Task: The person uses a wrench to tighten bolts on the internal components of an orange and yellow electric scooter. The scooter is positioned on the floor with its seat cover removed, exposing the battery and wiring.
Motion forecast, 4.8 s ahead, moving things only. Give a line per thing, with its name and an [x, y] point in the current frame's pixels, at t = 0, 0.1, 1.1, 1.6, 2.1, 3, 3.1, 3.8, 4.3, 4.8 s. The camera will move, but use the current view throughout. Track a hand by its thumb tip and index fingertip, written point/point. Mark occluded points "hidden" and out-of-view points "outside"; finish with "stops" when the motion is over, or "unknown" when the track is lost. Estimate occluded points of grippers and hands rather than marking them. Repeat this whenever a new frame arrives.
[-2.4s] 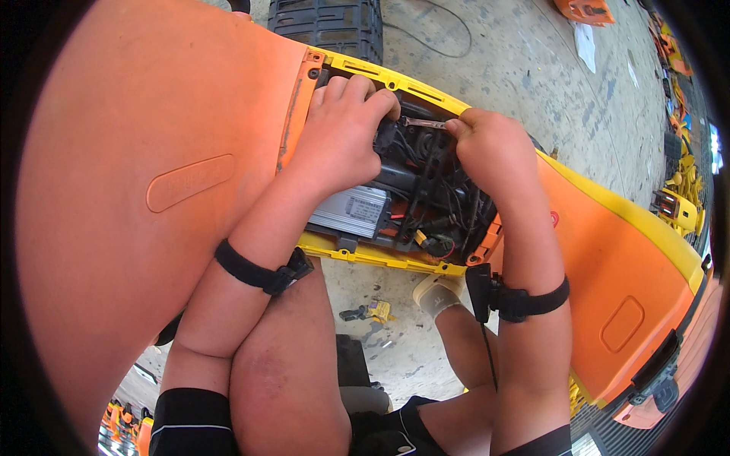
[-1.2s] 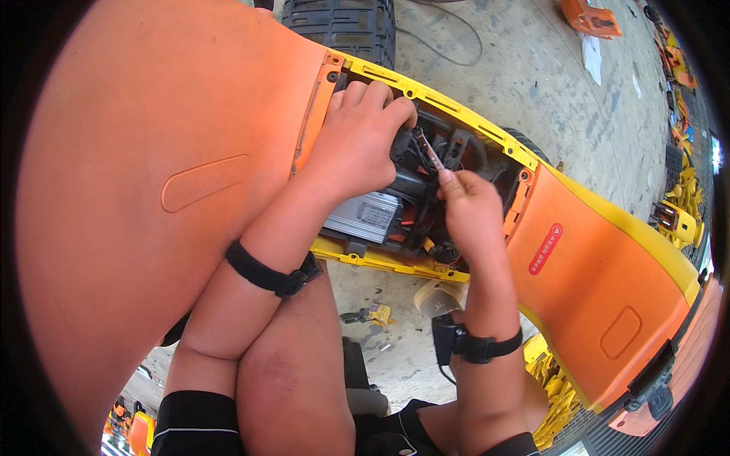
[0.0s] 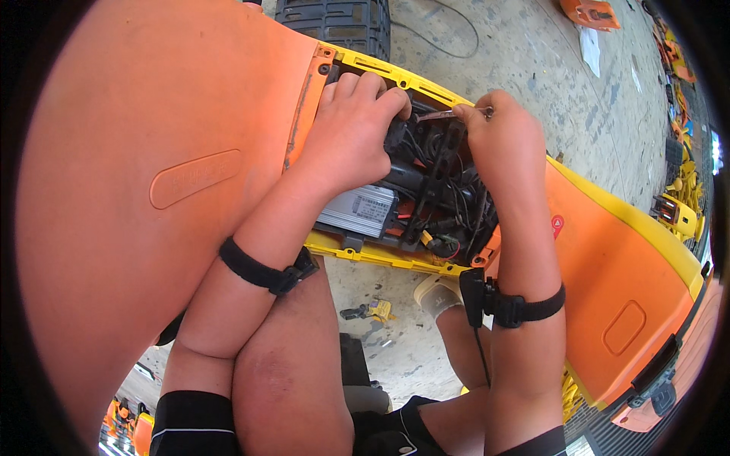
small metal open-end wrench: [443, 114] [443, 112] [443, 130] [439, 137] [437, 142] [424, 150] [419, 154] [445, 131] [447, 124] [442, 121]
right hand: [460, 108]/[482, 117] [459, 103]/[480, 111] [462, 131]/[472, 148] [460, 143]/[465, 160] [456, 150]/[460, 168] [432, 167]/[435, 193] [422, 171]/[425, 198] [464, 131]/[471, 145] [463, 121]/[475, 134] [459, 119]/[473, 132]

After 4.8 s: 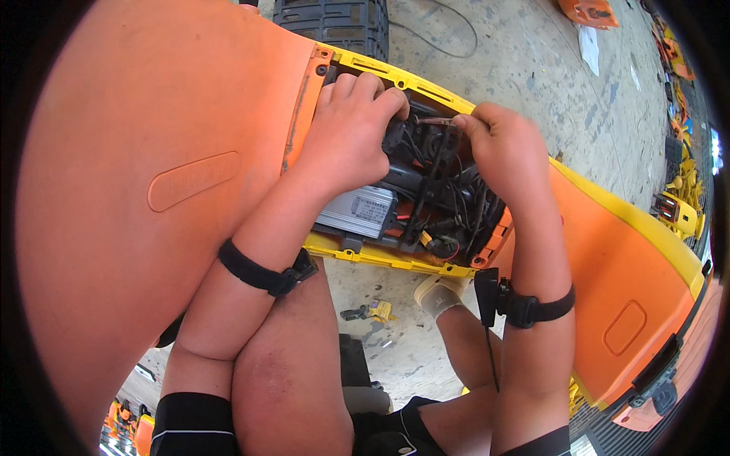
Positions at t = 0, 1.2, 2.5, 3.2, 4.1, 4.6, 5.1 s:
small metal open-end wrench: [441, 121] [430, 141] [439, 140] [440, 125] [426, 143] [436, 147] [442, 132]
right hand: [457, 118]/[473, 132] [447, 153]/[450, 177] [459, 150]/[461, 173] [459, 126]/[475, 140] [442, 158]/[447, 180] [451, 161]/[452, 185] [458, 133]/[474, 154]

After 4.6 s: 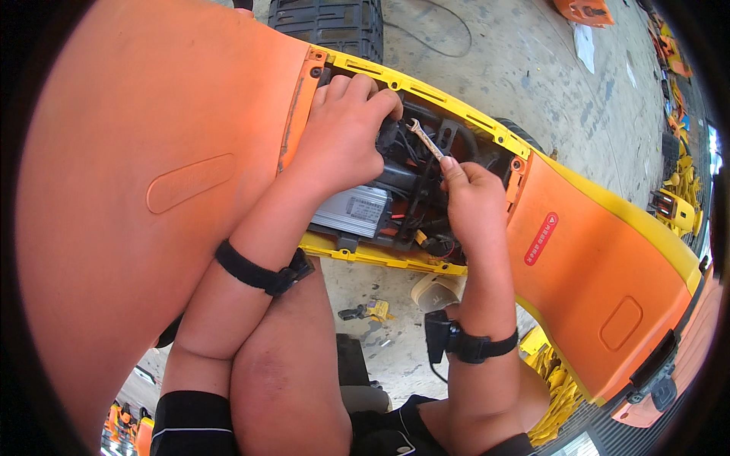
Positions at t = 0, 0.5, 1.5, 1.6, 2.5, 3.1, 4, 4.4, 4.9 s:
small metal open-end wrench: [430, 145] [436, 129] [427, 139] [423, 139] [430, 122] [414, 143] [435, 130] [432, 123] [430, 126]
right hand: [445, 158]/[447, 182] [452, 131]/[468, 152] [442, 146]/[453, 168] [438, 152]/[448, 174] [449, 121]/[466, 137] [425, 159]/[429, 187] [454, 128]/[460, 140] [452, 121]/[462, 133] [449, 122]/[461, 139]

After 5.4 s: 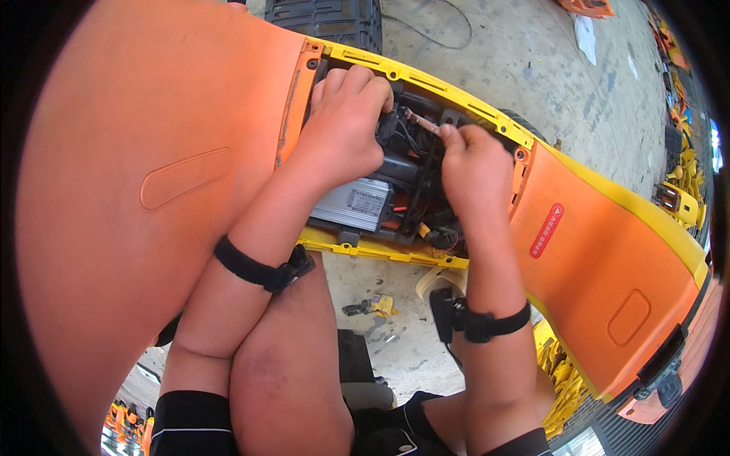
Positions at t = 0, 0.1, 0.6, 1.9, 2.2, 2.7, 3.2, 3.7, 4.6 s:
right hand: [447, 126]/[454, 147] [453, 118]/[462, 133] [447, 104]/[464, 115] [451, 137]/[458, 163] [448, 121]/[461, 143] [447, 106]/[467, 122] [443, 107]/[465, 120] [442, 129]/[452, 157] [447, 132]/[458, 158]

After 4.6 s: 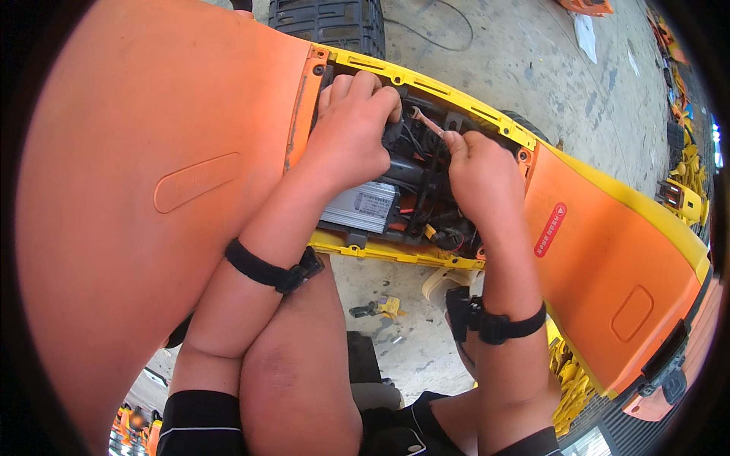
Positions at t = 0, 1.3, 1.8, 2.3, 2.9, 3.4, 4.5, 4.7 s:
small metal open-end wrench: [432, 125] [431, 117] [429, 124] [419, 134] [432, 121] [434, 116] [417, 133] [418, 133]
right hand: [450, 134]/[461, 159] [446, 113]/[467, 130] [445, 125]/[460, 149] [432, 147]/[438, 177] [449, 117]/[471, 137] [447, 110]/[471, 126] [424, 149]/[437, 179] [428, 150]/[441, 180]

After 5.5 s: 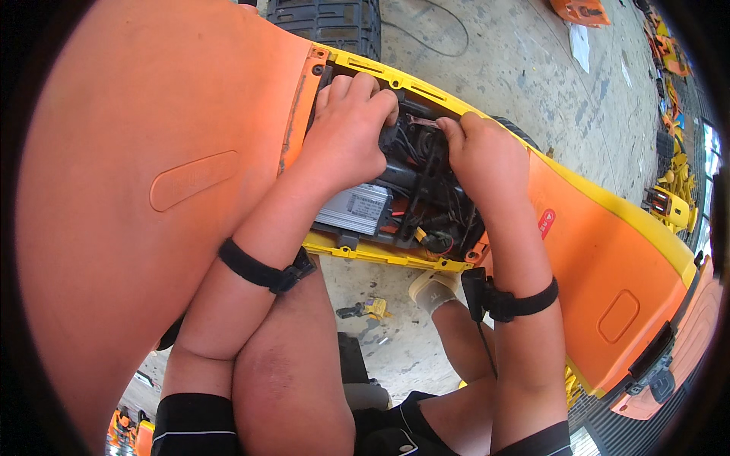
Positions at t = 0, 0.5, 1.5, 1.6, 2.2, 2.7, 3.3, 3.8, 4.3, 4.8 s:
small metal open-end wrench: [427, 122] [425, 120] [421, 137] [425, 132] [426, 117] [424, 121] [416, 135] [419, 136] [424, 131] [425, 129]
left hand: [367, 139]/[387, 120] [367, 139]/[386, 119] [366, 139]/[386, 120] [367, 138]/[387, 119] [367, 138]/[387, 119] [365, 140]/[386, 121] [366, 141]/[386, 121] [366, 141]/[385, 120] [358, 130]/[380, 101] [340, 134]/[368, 99]
right hand: [442, 123]/[464, 138] [440, 114]/[462, 134] [436, 148]/[449, 177] [440, 140]/[457, 168] [441, 112]/[465, 124] [439, 116]/[463, 132] [428, 146]/[441, 178] [429, 155]/[444, 182] [438, 134]/[461, 157] [439, 134]/[462, 153]

